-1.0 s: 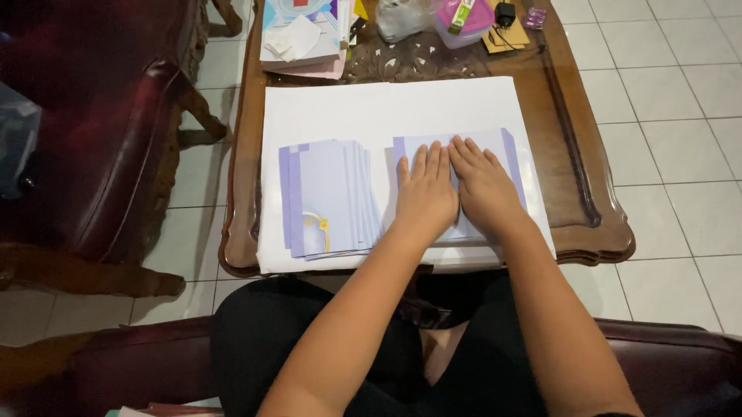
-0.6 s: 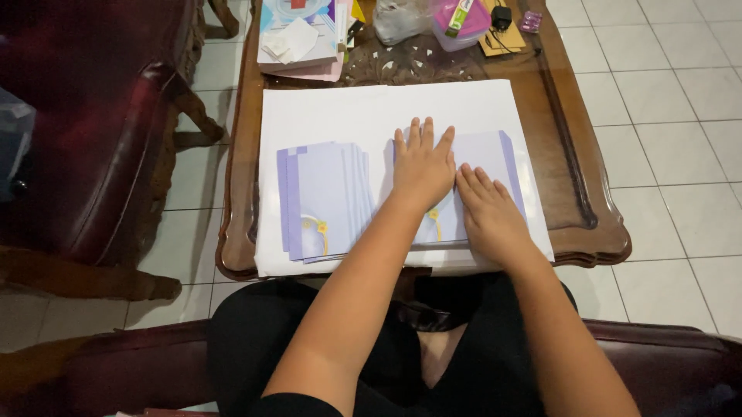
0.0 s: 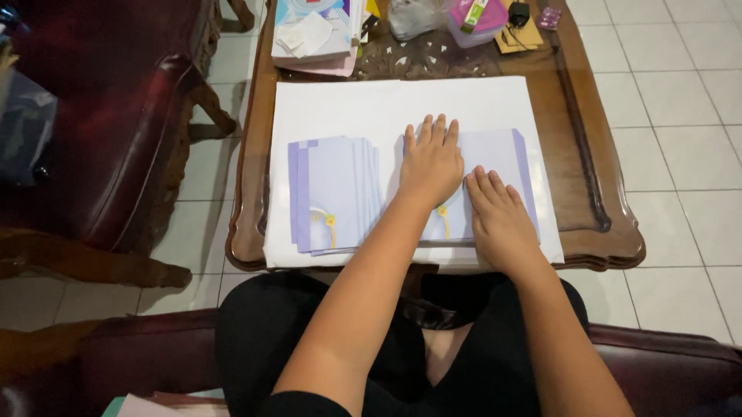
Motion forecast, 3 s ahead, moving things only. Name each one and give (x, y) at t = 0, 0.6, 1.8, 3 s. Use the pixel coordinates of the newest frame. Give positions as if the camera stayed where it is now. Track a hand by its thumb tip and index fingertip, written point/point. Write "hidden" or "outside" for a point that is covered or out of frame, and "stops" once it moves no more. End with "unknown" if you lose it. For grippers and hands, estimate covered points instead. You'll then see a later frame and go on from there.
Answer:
left hand: (455, 150)/(455, 124) (457, 149)/(456, 126) (478, 143)/(467, 114) (452, 239)/(472, 214)
right hand: (478, 210)/(468, 178) (473, 204)/(466, 170) (477, 221)/(476, 187) (486, 183)/(494, 155)

